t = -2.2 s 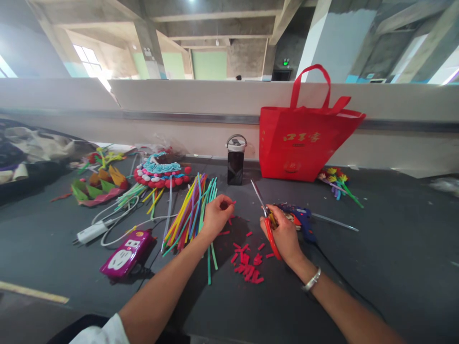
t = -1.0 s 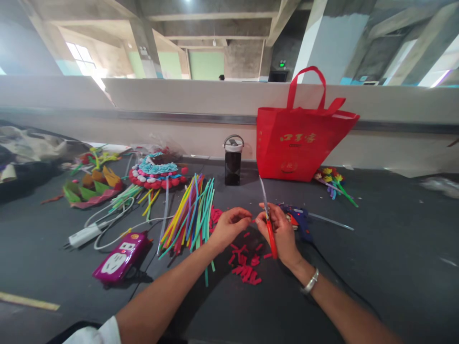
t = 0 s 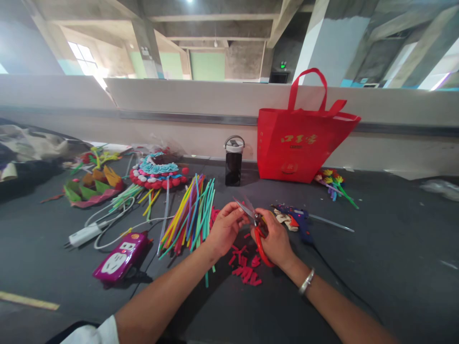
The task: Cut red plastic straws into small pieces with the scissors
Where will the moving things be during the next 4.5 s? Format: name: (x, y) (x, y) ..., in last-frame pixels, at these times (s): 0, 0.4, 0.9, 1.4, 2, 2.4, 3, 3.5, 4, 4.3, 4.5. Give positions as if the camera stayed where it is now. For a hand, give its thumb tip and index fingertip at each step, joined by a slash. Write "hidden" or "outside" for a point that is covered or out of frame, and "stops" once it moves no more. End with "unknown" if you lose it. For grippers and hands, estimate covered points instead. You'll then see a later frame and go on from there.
red-handled scissors: (256, 224) (255, 223) (256, 222) (256, 222) (258, 217) (256, 219) (268, 217) (266, 219) (262, 218) (255, 220) (255, 220)
short red straw piece: (244, 208) (244, 208) (243, 208) (244, 208) (237, 202) (237, 205) (252, 219) (254, 222) (248, 212) (241, 209) (240, 209)
left hand: (244, 210)/(242, 210) (245, 211)/(243, 211) (244, 211)/(244, 209) (244, 210)/(244, 210) (236, 205)/(236, 207) (239, 206)/(237, 207) (250, 221)/(251, 222) (253, 224)/(255, 227) (249, 216)/(248, 216) (241, 208)/(240, 209) (242, 209)/(240, 211)

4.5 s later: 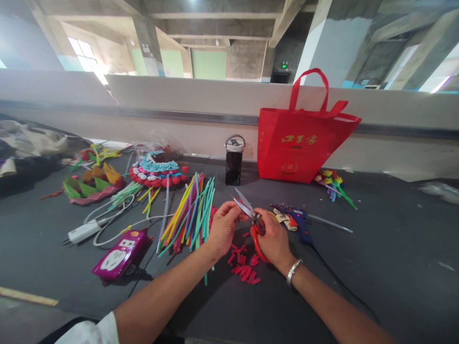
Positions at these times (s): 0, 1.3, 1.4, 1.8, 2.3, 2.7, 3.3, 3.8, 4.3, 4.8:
red-handled scissors: (255, 219) (255, 220) (255, 220) (253, 219) (254, 220) (259, 218) (267, 213) (263, 214) (253, 223) (252, 224)
left hand: (242, 207)/(240, 210) (241, 207)/(241, 208) (241, 207)/(240, 208) (240, 208)/(240, 209) (240, 207)/(241, 209) (238, 205)/(238, 207) (229, 216)/(233, 215) (248, 228)/(249, 229) (244, 209)/(244, 212) (243, 209)/(244, 212)
right hand: (258, 228)/(253, 211) (255, 228)/(251, 213) (255, 227)/(252, 213) (256, 227)/(252, 212) (255, 227)/(251, 214) (256, 220)/(256, 211) (263, 214)/(264, 206) (260, 217)/(261, 207) (253, 230)/(251, 214) (253, 231)/(249, 215)

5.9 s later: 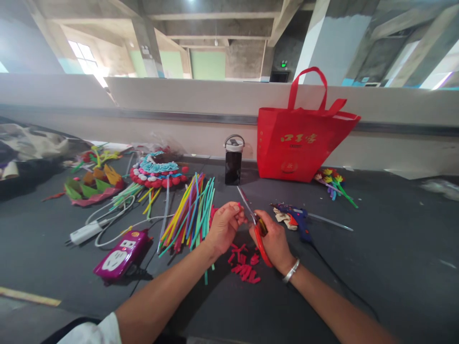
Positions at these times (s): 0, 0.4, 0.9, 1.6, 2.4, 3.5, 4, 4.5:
red-handled scissors: (255, 222) (267, 216) (268, 216) (262, 218) (253, 222) stops
short red straw piece: (240, 205) (250, 219) (253, 222) (243, 206) stops
left hand: (240, 208)/(240, 211) (250, 221)/(248, 222) (252, 222)/(253, 226) (242, 209)/(242, 211) stops
right hand: (253, 226)/(251, 215) (255, 220)/(260, 208) (258, 219)/(260, 207) (256, 222)/(256, 209) (253, 229)/(250, 213) stops

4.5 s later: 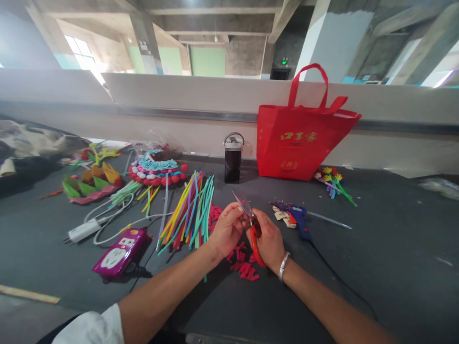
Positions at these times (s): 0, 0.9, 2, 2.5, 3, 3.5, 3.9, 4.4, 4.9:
red-handled scissors: (252, 220) (252, 219) (251, 219) (252, 220) (251, 219) (266, 214) (267, 213) (268, 213) (258, 215)
short red straw piece: (242, 206) (243, 207) (243, 208) (243, 208) (245, 210) (244, 207) (252, 218) (251, 221) (240, 202)
left hand: (244, 209)/(242, 209) (244, 208)/(242, 209) (245, 209)/(243, 209) (245, 210)/(244, 209) (246, 211)/(245, 212) (245, 211)/(243, 213) (251, 221)/(251, 225) (251, 221)/(252, 223) (240, 208)/(239, 208)
right hand: (251, 227)/(249, 211) (251, 227)/(248, 212) (252, 226)/(249, 211) (252, 227)/(249, 212) (251, 225)/(247, 213) (256, 216)/(260, 205) (257, 217)/(259, 206) (257, 218)/(259, 205) (254, 222)/(255, 208)

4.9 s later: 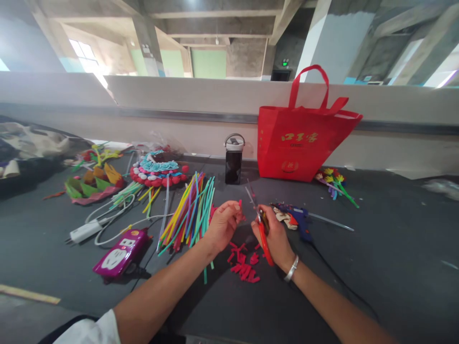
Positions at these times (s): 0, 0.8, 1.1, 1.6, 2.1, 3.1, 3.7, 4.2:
red-handled scissors: (258, 216) (251, 221) stops
right hand: (255, 223)/(255, 209) (251, 230)/(249, 214) stops

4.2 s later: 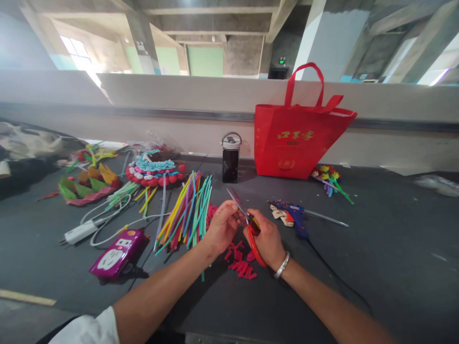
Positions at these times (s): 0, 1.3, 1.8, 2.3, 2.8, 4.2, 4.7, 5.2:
red-handled scissors: (247, 220) (248, 220) (248, 220) (253, 217) (264, 214) (265, 213) (265, 214) (250, 215)
short red straw piece: (238, 204) (235, 201) (237, 202) (235, 202) (249, 219) (247, 216) (250, 221) (236, 205)
left hand: (238, 206)/(237, 209) (235, 204)/(234, 208) (237, 206)/(237, 209) (235, 205)/(234, 208) (247, 222)/(248, 226) (246, 217)/(248, 221) (249, 222)/(248, 222) (236, 205)/(235, 207)
right hand: (249, 227)/(244, 214) (248, 227)/(244, 214) (249, 227)/(244, 215) (250, 221)/(250, 209) (253, 217)/(256, 206) (255, 218)/(256, 206) (256, 217)/(256, 206) (254, 225)/(248, 209)

